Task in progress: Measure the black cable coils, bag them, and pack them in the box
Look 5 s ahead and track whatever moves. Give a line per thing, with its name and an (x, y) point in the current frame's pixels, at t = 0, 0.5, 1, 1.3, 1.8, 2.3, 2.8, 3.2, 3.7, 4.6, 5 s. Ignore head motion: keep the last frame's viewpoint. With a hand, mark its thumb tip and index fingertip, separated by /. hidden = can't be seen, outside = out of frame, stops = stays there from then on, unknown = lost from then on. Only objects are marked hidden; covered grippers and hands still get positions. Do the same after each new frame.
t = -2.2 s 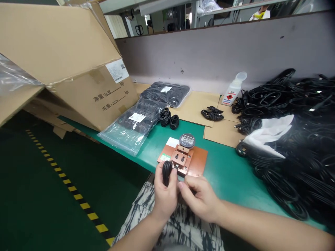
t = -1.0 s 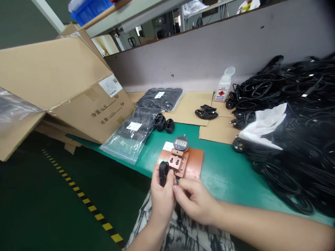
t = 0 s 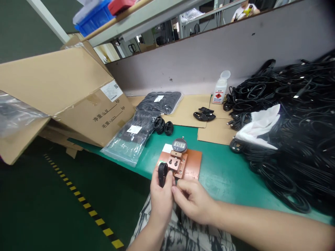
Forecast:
black cable coil: (162, 174) (159, 196) (166, 202) (168, 197) (158, 188) (160, 188) (157, 189) (160, 189) (160, 187) (159, 188) (162, 188)
left hand: (172, 170)/(167, 167) (151, 185)/(170, 193) (161, 187)/(174, 208) (167, 195)/(175, 205) (169, 186)/(161, 178) (168, 188)/(167, 187) (167, 187)/(157, 179) (170, 186)/(159, 178) (170, 185)/(160, 178) (170, 187)/(159, 178) (171, 193)/(164, 178)
right hand: (174, 190)/(185, 200) (168, 192)/(175, 194) (165, 196)/(179, 197) (167, 194)/(178, 196) (173, 193)/(173, 192) (172, 196)/(172, 195) (171, 195)/(171, 196) (172, 196)/(177, 195) (173, 196)/(176, 195) (168, 196)/(177, 198) (169, 185)/(172, 186)

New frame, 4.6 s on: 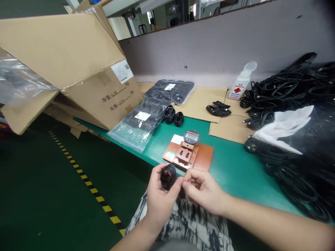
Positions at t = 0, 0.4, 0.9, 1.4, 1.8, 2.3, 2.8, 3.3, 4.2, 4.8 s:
black cable coil: (168, 176) (171, 176) (172, 179) (170, 183) (173, 182) (177, 186) (177, 190) (180, 188) (182, 191) (174, 175)
left hand: (180, 176)/(168, 166) (181, 182)/(174, 167) (184, 184)/(182, 175) (184, 189)/(180, 183) (179, 193)/(180, 177) (184, 200)/(172, 170) (192, 205)/(182, 177) (181, 187)/(184, 180) (180, 189)/(179, 199) (177, 173)/(178, 185)
right hand: (179, 185)/(187, 188) (181, 175)/(182, 175) (178, 177)/(181, 177) (177, 181)/(178, 181) (179, 174)/(181, 177) (178, 185)/(180, 187) (180, 187)/(183, 187) (181, 181)/(185, 184) (181, 174)/(186, 179) (185, 177)/(176, 172)

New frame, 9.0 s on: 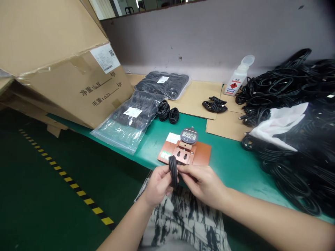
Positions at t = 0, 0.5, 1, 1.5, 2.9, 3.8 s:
black cable coil: (173, 171) (173, 171) (173, 171) (173, 171) (167, 191) (176, 184)
left hand: (176, 169)/(175, 181) (177, 170)/(176, 181) (176, 169)/(176, 181) (176, 169)/(176, 181) (172, 187)/(172, 207) (169, 197)/(176, 193)
right hand: (183, 173)/(175, 172) (183, 174)/(175, 171) (183, 174)/(175, 171) (183, 174)/(175, 170) (184, 197)/(172, 183) (184, 184)/(182, 191)

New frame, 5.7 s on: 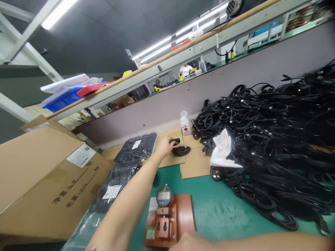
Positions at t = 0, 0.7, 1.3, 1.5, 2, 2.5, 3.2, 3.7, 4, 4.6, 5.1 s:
black cable coil: (175, 142) outside outside outside outside outside outside stops
left hand: (177, 140)/(176, 138) outside outside outside outside outside (165, 250)/outside stops

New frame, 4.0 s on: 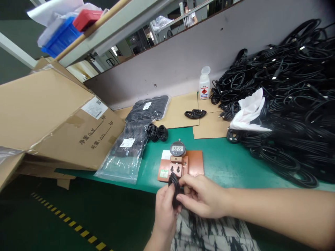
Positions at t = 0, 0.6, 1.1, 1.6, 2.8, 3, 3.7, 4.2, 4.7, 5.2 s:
black cable coil: (175, 189) (175, 189) (175, 189) (175, 189) (175, 189) (175, 190) (175, 192) (175, 207) (177, 212) (174, 202)
left hand: (175, 181)/(177, 197) (175, 182)/(177, 197) (176, 183)/(177, 197) (177, 182)/(177, 197) (176, 182)/(177, 196) (175, 182)/(177, 196) (175, 183)/(179, 197) (178, 202)/(182, 214) (170, 201)/(174, 226) (177, 201)/(180, 202)
right hand: (181, 200)/(180, 193) (181, 199)/(180, 195) (181, 200)/(179, 194) (181, 200)/(180, 195) (180, 199)/(181, 195) (181, 200)/(181, 195) (181, 201)/(180, 196) (181, 209)/(181, 199) (181, 203)/(177, 201) (180, 193)/(178, 189)

